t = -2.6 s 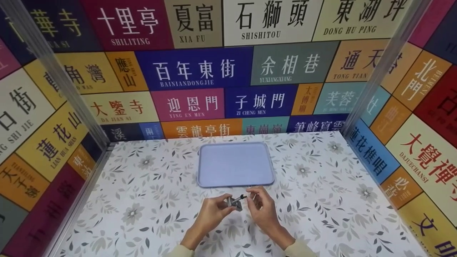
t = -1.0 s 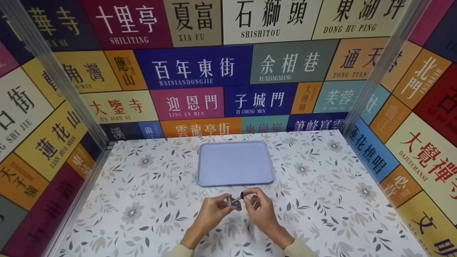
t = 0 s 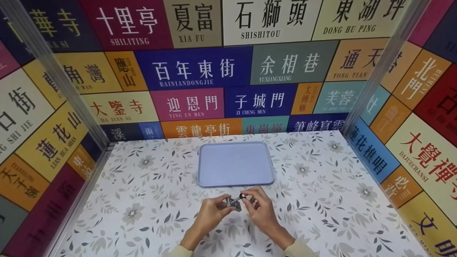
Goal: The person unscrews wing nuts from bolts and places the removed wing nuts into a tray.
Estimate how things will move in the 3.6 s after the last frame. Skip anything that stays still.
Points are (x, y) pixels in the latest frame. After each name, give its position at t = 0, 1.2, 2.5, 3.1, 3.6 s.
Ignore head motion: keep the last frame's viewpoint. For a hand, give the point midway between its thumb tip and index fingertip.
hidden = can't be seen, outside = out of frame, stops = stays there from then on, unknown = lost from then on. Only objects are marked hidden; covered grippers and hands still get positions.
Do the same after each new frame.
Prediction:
metal bracket with bolt: (233, 204) (233, 204) (219, 198) (216, 198) (215, 196)
black wing nut: (242, 196) (240, 198) (252, 184) (257, 178) (260, 175)
left hand: (239, 198) (237, 198) (221, 194) (216, 193) (214, 192)
right hand: (245, 192) (246, 194) (258, 179) (263, 175) (266, 172)

